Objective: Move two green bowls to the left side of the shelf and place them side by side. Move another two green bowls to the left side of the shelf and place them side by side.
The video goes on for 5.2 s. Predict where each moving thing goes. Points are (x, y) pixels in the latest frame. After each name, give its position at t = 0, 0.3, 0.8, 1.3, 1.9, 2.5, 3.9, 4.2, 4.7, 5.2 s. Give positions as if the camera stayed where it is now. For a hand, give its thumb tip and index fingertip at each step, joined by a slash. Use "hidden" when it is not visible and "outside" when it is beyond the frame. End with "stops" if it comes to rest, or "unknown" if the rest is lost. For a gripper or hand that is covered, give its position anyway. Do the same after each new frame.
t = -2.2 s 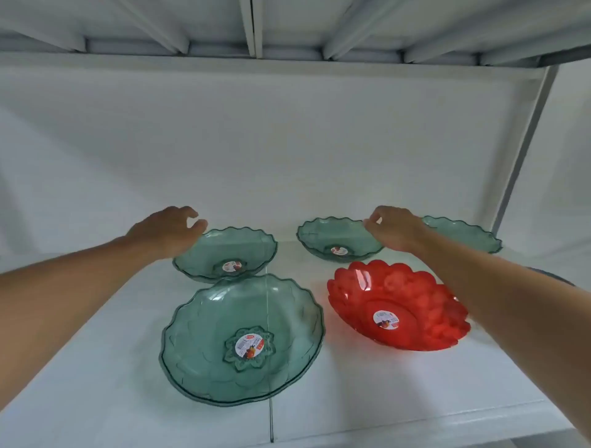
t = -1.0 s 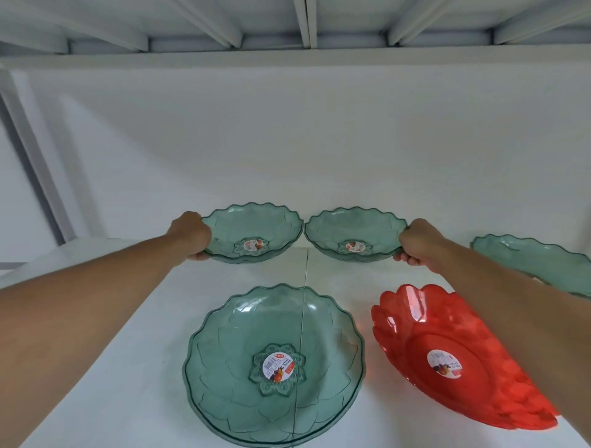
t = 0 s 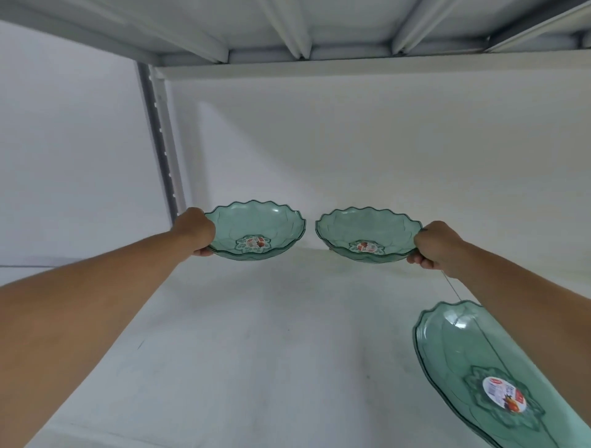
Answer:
green scalloped bowl: (256, 230) (241, 244) (249, 248) stops
green scalloped bowl: (368, 235) (358, 248) (348, 258) stops
green scalloped bowl: (494, 381) (494, 381) (494, 381) (494, 381) (494, 381) (494, 381) outside outside outside outside
left hand: (203, 233)/(212, 230) (190, 243)/(201, 247) (207, 238)/(205, 235) (268, 210)/(264, 200) (422, 242)/(400, 227) (478, 294)/(431, 275) outside outside outside outside
right hand: (425, 246)/(413, 247) (410, 264)/(400, 267) (388, 257)/(399, 262) (346, 226)/(360, 214) (508, 270)/(513, 256) outside outside outside outside outside

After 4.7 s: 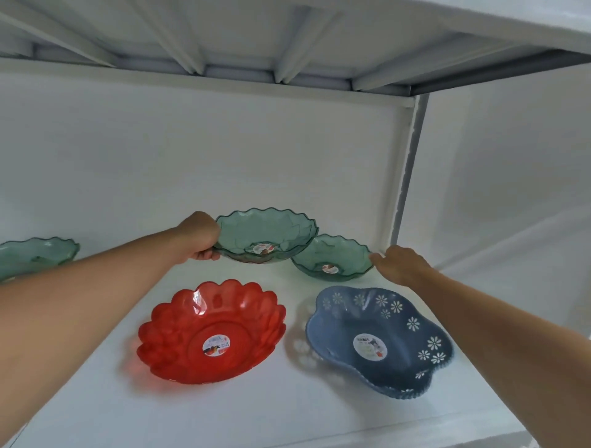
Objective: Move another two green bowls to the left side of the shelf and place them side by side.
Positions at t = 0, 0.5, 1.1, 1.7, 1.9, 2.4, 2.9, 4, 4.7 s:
green scalloped bowl: (265, 235) (255, 243) (204, 231) (38, 243) outside outside outside outside outside
green scalloped bowl: (333, 258) (329, 256) (309, 240) (208, 236) (177, 240) (126, 243) (83, 247) (58, 261) (49, 255)
left hand: (218, 234)/(224, 243) (208, 245)/(215, 252) (144, 240)/(157, 248) outside outside outside outside outside outside
right hand: (375, 252)/(388, 256) (372, 268)/(369, 275) (356, 253)/(349, 256) (233, 256)/(221, 258) (201, 257)/(188, 260) (139, 259)/(124, 263) (74, 269)/(53, 270) (40, 264)/(41, 267) outside/(3, 224)

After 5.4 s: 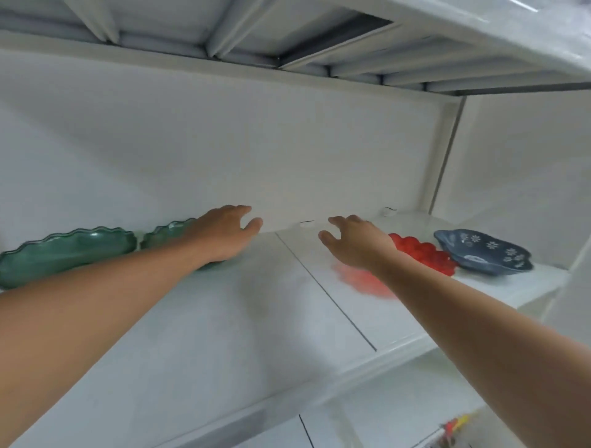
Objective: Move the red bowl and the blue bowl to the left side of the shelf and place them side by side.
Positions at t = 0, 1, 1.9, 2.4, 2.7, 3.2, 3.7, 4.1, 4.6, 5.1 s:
red scalloped bowl: (420, 256) (420, 256) (377, 264) (381, 251) (369, 237) (300, 265) (200, 291) (136, 317) (26, 367) (7, 381)
blue flower-patterned bowl: (483, 252) (483, 252) (480, 251) (477, 241) (463, 232) (392, 240) (330, 254) (290, 267) (228, 304) (205, 325)
left hand: (260, 217)/(250, 204) (418, 238)/(394, 235) (364, 242)/(358, 235) (356, 232)/(357, 232) (339, 223)/(340, 221) (248, 263)/(254, 256) (125, 294)/(150, 285) (38, 325)/(75, 314) outside outside
right hand: (324, 230)/(330, 217) (516, 259)/(509, 249) (516, 251)/(521, 252) (523, 249)/(516, 252) (509, 238)/(500, 242) (428, 242)/(417, 245) (376, 256)/(367, 257) (340, 266)/(329, 265) (287, 294)/(279, 296) (268, 308)/(260, 314)

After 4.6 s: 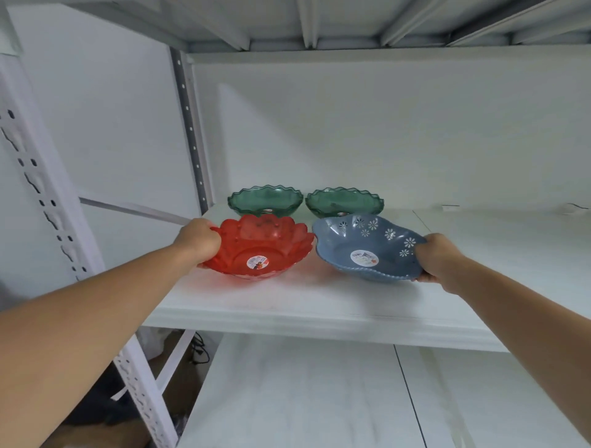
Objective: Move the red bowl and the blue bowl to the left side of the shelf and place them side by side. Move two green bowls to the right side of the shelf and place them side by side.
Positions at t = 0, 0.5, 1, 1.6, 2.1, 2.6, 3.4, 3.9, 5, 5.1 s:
green scalloped bowl: (265, 209) (265, 209) (265, 209) (265, 209) (265, 209) (265, 209) (269, 207) (321, 195) (457, 209) (473, 213)
green scalloped bowl: (344, 211) (344, 211) (344, 211) (344, 211) (344, 211) (344, 211) (348, 218) (402, 215) (557, 229) (573, 231)
green scalloped bowl: (265, 200) (265, 200) (265, 200) (265, 200) (265, 200) (265, 200) (270, 198) (321, 185) (456, 197) (471, 201)
green scalloped bowl: (344, 201) (344, 201) (344, 201) (344, 201) (344, 201) (344, 201) (351, 209) (402, 204) (547, 217) (560, 220)
red scalloped bowl: (258, 246) (244, 253) stops
blue flower-patterned bowl: (368, 248) (357, 258) (328, 246) stops
left hand: (210, 238)/(225, 237) (206, 242)/(217, 245) (240, 194)/(233, 179) (246, 188)/(238, 184) (250, 185)/(236, 187) (244, 178)/(234, 178) (246, 206)/(247, 204) (298, 189)/(295, 187) (430, 202)/(434, 204) (447, 206)/(448, 207)
right hand: (421, 253)/(412, 254) (401, 259)/(393, 264) (360, 212)/(371, 198) (362, 212)/(370, 203) (366, 209)/(369, 204) (358, 195)/(364, 189) (384, 214)/(378, 219) (450, 208)/(443, 210) outside outside

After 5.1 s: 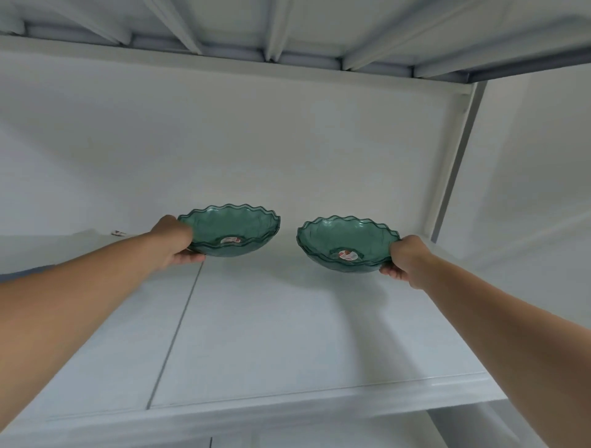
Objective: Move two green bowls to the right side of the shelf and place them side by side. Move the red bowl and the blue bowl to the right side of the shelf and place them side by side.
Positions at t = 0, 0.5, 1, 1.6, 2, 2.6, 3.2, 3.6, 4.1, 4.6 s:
green scalloped bowl: (229, 242) (285, 250) (289, 246) stops
green scalloped bowl: (348, 255) (388, 255) (381, 247) stops
green scalloped bowl: (229, 228) (285, 238) stops
green scalloped bowl: (348, 242) (387, 244) (381, 237) stops
blue flower-patterned bowl: (23, 273) (23, 273) (23, 273) (23, 273) (23, 273) (23, 273) (23, 273) (23, 273) (23, 273) (41, 311)
left hand: (191, 236)/(197, 237) (255, 247)/(254, 243) (265, 224)/(236, 223) (284, 228)/(270, 217) (270, 261)/(252, 246) (60, 308)/(61, 291) outside outside outside outside
right hand: (399, 253)/(386, 256) (438, 257)/(429, 259) (428, 239)/(434, 235) (379, 241)/(380, 237) (349, 254)/(346, 249) (218, 282)/(226, 267) (67, 300)/(101, 281) (31, 298)/(68, 288) (28, 301)/(73, 288) (74, 325)/(76, 332)

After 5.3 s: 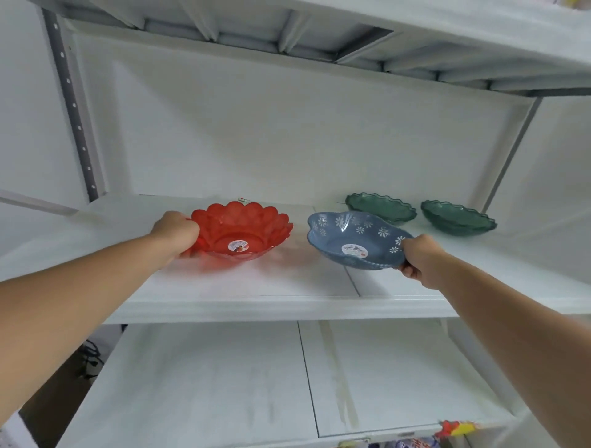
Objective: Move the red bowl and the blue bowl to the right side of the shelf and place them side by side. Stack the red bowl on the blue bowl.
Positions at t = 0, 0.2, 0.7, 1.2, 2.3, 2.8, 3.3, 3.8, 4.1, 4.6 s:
red scalloped bowl: (238, 230) (294, 226) (368, 228) (404, 235) (431, 250) (431, 250) (431, 250) (459, 230) (516, 233) (546, 238)
blue flower-patterned bowl: (358, 240) (416, 246) (485, 253) (535, 253) (578, 260) stops
left hand: (190, 236)/(202, 237) (248, 232)/(254, 232) (329, 229)/(331, 229) (367, 238)/(370, 238) (420, 205)/(390, 190) (387, 217)/(358, 206) (398, 230)/(387, 251) (422, 228)/(428, 236) (469, 230)/(475, 240) (494, 233)/(501, 243)
right hand: (410, 253)/(400, 256) (461, 261)/(447, 262) (521, 271)/(506, 271) (564, 269)/(549, 269) (542, 230)/(533, 221) (478, 234)/(472, 232) (473, 243)/(470, 249) (510, 226)/(503, 235) (577, 230)/(572, 244) outside

